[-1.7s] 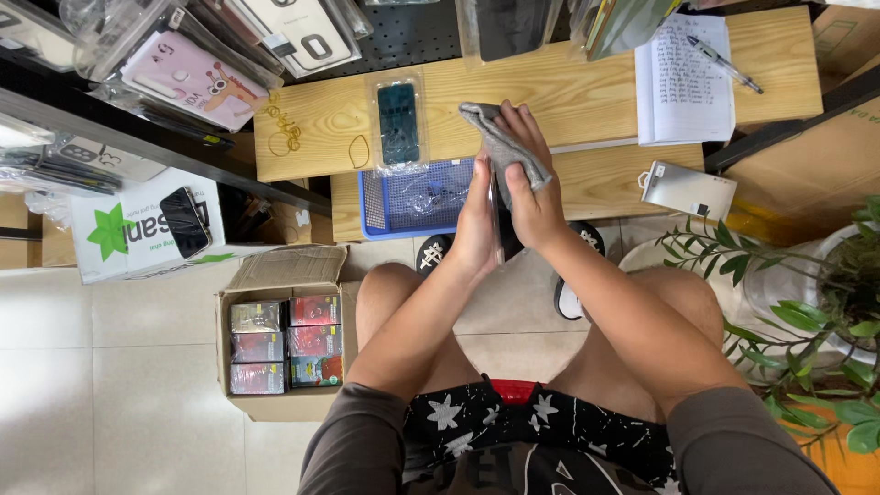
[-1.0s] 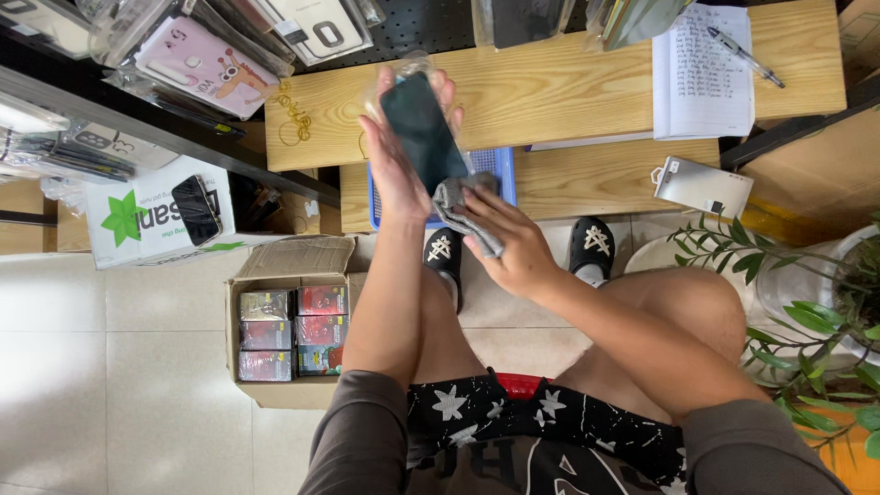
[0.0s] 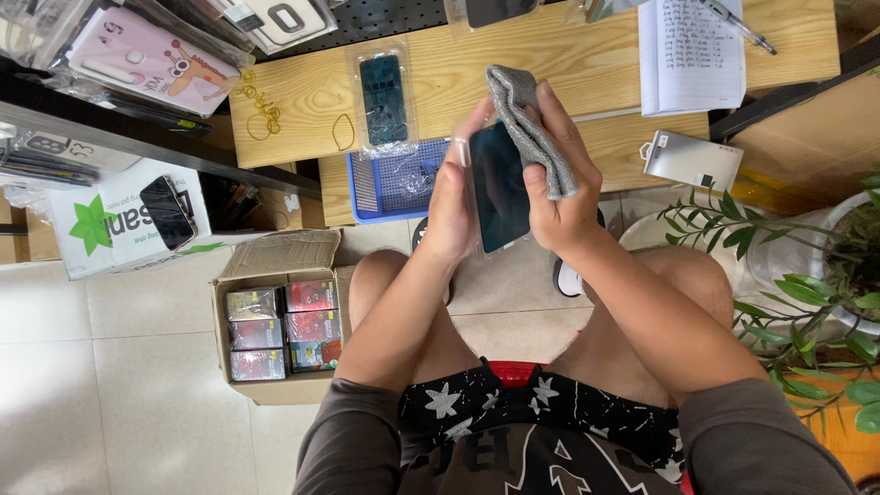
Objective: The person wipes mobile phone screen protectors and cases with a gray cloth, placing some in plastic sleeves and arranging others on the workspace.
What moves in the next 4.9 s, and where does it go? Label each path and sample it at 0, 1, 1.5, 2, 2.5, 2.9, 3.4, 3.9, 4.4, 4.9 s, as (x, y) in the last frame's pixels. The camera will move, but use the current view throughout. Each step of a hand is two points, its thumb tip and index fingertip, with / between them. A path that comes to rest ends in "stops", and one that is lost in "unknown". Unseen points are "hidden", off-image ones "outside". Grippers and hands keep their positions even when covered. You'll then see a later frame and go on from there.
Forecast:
gray cloth: (528, 127) (558, 113) (456, 171) (437, 209) (504, 199) (493, 210) (456, 198) (527, 134) (530, 134) (558, 101)
screen protector in clear tray with yellow arrow: (498, 186) (473, 154) (440, 124) (391, 149) (368, 150) (440, 128) (421, 125) (479, 169) (502, 174) (522, 188)
left hand: (448, 165)/(491, 102) (422, 130)/(461, 75) (374, 123)/(458, 92) (326, 117)/(357, 93) (284, 121)/(315, 89) (372, 108)/(348, 73) (383, 135)/(388, 67) (465, 154)/(485, 111) (476, 145)/(493, 104) (497, 169)/(527, 122)
right hand: (534, 167)/(534, 106) (562, 146)/(554, 85) (443, 252)/(423, 197) (444, 279)/(419, 244) (541, 157)/(546, 152) (500, 173)/(524, 196) (436, 272)/(425, 220) (484, 205)/(489, 134) (526, 184)/(524, 131) (585, 105)/(560, 99)

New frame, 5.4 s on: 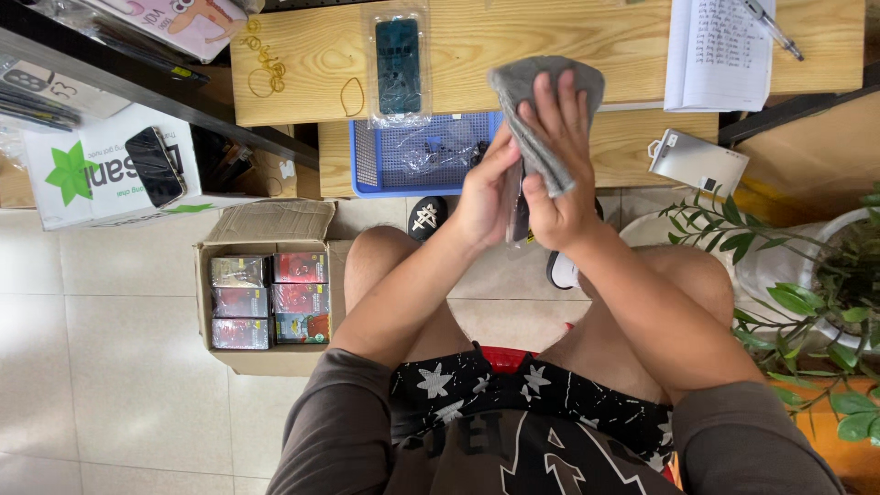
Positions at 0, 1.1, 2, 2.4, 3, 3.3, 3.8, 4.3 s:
gray cloth: (545, 110) (582, 154) (469, 176) (472, 173) (612, 101) (560, 102) (480, 163) (580, 136)
screen protector in clear tray with yellow arrow: (517, 193) (414, 101) (435, 95) (407, 96) (478, 118) (516, 194) (452, 88) (425, 104)
left hand: (520, 142)/(534, 103) (340, 76)/(419, 28) (372, 82)/(416, 37) (334, 81)/(393, 42) (424, 93)/(465, 32) (502, 130)/(525, 85) (396, 89)/(423, 30) (351, 82)/(441, 25)
right hand: (530, 176)/(526, 106) (668, 125)/(613, 96) (459, 261)/(436, 205) (476, 256)/(453, 195) (666, 125)/(648, 117) (533, 184)/(532, 105) (483, 233)/(463, 178) (668, 89)/(609, 82)

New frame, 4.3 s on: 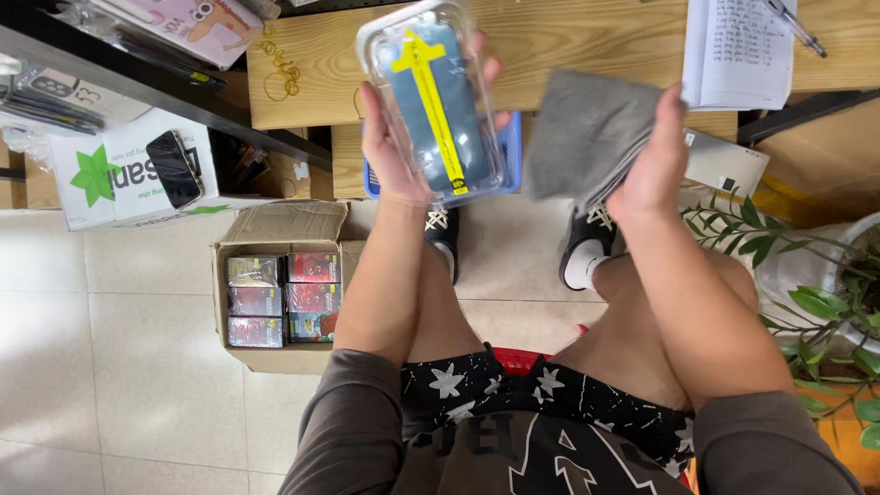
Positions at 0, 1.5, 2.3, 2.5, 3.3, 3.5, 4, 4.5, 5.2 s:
gray cloth: (591, 138) (537, 215) (605, 106) (604, 58) (570, 79) stops
screen protector in clear tray with yellow arrow: (435, 107) (469, 97) (474, 66) (475, 68) (534, 95) (547, 97) (623, 105) (649, 97) (642, 89)
clear plastic sleeve: (416, 159) (416, 159) (416, 159) (416, 159) (416, 159) (416, 159) (416, 159) (444, 151) (446, 157)
left hand: (361, 87)/(451, 28) (507, 89)/(426, 46) (433, 74)/(441, 60) (433, 72)/(440, 60) (489, 97)/(496, 89) (500, 99)/(508, 91) (516, 122)/(512, 135) (467, 165)/(460, 163) (466, 157)/(461, 156)
right hand: (681, 88)/(621, 82) (513, 173)/(507, 166) (633, 64)/(629, 74) (666, 35)/(659, 27) (586, 86)/(569, 78) (594, 95)/(590, 75) (655, 118)/(602, 55) (703, 93)/(621, 39) (709, 72)/(610, 30)

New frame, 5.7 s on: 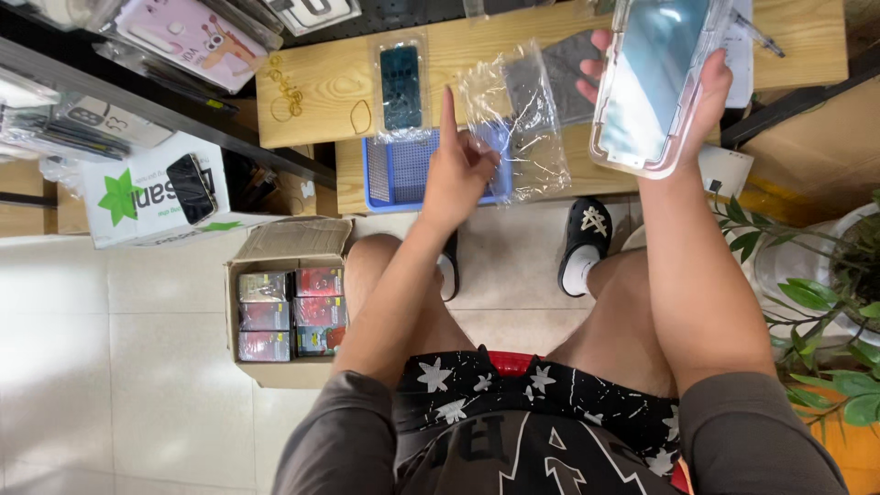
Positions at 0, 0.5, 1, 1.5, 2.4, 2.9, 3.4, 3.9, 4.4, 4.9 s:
screen protector in clear tray with yellow arrow: (656, 80) (545, 135) (527, 235) (534, 190) (633, 50) (615, 53) (537, 95) (501, 101) (487, 117) (499, 125)
clear plastic sleeve: (516, 124) (463, 76) (455, 70) (449, 75) (475, 110) (518, 115) (504, 130) (487, 111) (482, 107) (493, 116)
left hand: (495, 157)/(442, 91) (451, 114)/(459, 110) (452, 109)/(444, 109) (448, 108)/(445, 110) (474, 131)/(483, 128) (522, 159)/(516, 141) (543, 189)/(492, 82) (527, 158)/(451, 78) (521, 137)/(448, 83) (471, 118)/(473, 107)
right hand: (719, 58)/(622, 25) (585, 108)/(514, 104) (536, 210)/(509, 224) (494, 171)/(491, 167) (703, 43)/(633, 10) (644, 67)/outside (536, 141)/(563, 18) (515, 153)/(531, 76) (516, 134)/(521, 109) (542, 98)/(544, 60)

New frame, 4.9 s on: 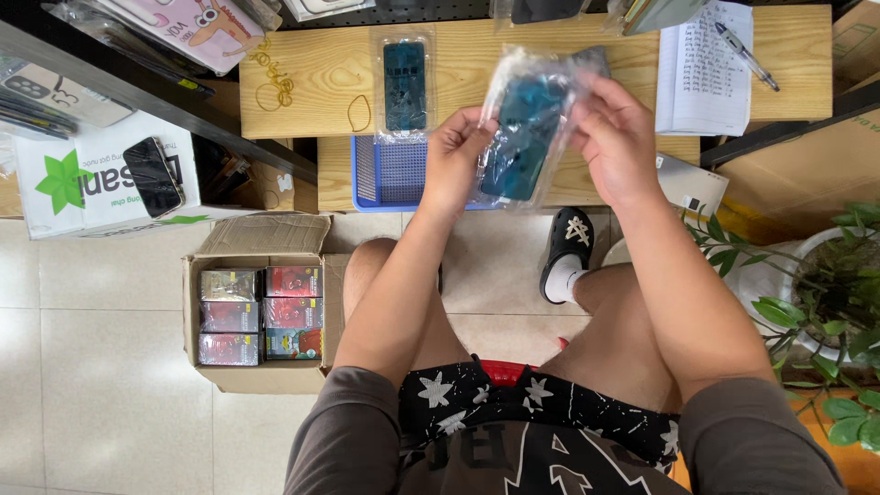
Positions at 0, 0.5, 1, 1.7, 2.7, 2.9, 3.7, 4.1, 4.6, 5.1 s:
screen protector in clear tray with yellow arrow: (524, 135) (497, 116) (520, 119) (530, 118) (491, 118) (482, 103) (453, 74) (449, 82) (437, 123) (467, 101)
clear plastic sleeve: (527, 127) hidden (524, 115) (546, 112) (492, 121) (480, 109) (430, 81) (423, 91) (408, 124) (454, 103)
left hand: (494, 125)/(497, 113) (457, 107)/(442, 77) (487, 111)/(452, 120) (484, 111)/(473, 91) (406, 85)/(406, 75) (412, 96)/(404, 87) (466, 128)/(458, 137) (450, 115)/(448, 116) (440, 93)/(433, 97) (468, 140)/(468, 143)
right hand: (574, 111)/(576, 72) (542, 164)/(540, 151) (554, 119)/(576, 91) (545, 128)/(583, 83) (536, 146)/(539, 147) (507, 147)/(508, 148) (490, 113)/(490, 126) (491, 134)/(498, 133) (483, 162)/(490, 151) (489, 136)/(501, 135)

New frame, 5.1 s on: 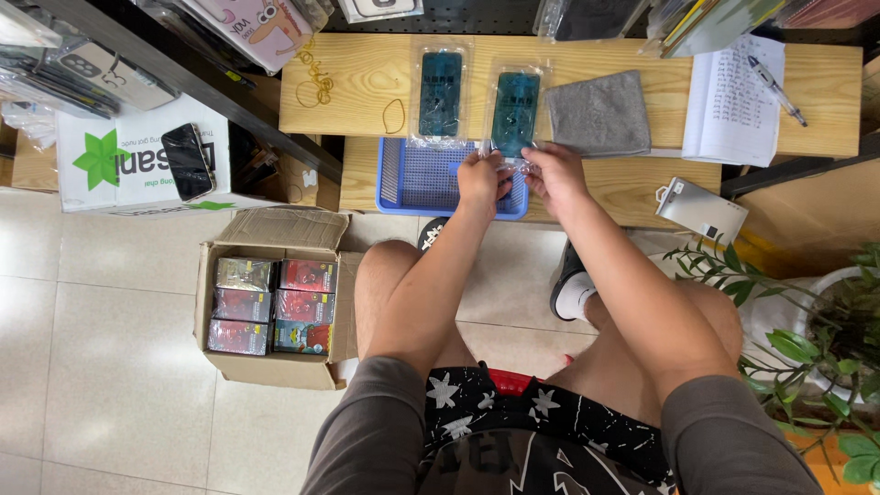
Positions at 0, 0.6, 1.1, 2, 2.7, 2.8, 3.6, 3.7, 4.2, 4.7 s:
gray cloth: (598, 114) (598, 114) (598, 114) (598, 114) (602, 122) (610, 132) (528, 187) (537, 179) (597, 128) (517, 200)
screen protector in clear tray with yellow arrow: (514, 113) (525, 75) stops
clear plastic sleeve: (514, 113) (530, 84) stops
sleeved teal screen protector: (440, 94) (440, 94) (442, 100) (549, 160) (511, 154) (507, 152) (540, 125) (554, 121) (574, 205) (526, 119)
left hand: (497, 152)/(496, 154) (479, 126)/(461, 149) (428, 137)/(429, 144) (505, 148)/(524, 156) (446, 125)/(525, 105) (445, 122)/(521, 103) (481, 136)/(551, 120) (500, 149)/(556, 135) (549, 182)/(577, 158) (463, 116)/(529, 101)
right hand: (520, 149)/(531, 149) (546, 144)/(552, 150) (557, 154)/(547, 161) (554, 182)/(543, 178) (609, 136)/(618, 150) (623, 138)/(637, 143) (505, 237)/(492, 188) (510, 224)/(504, 175) (595, 156)/(603, 100) (492, 246)/(494, 207)

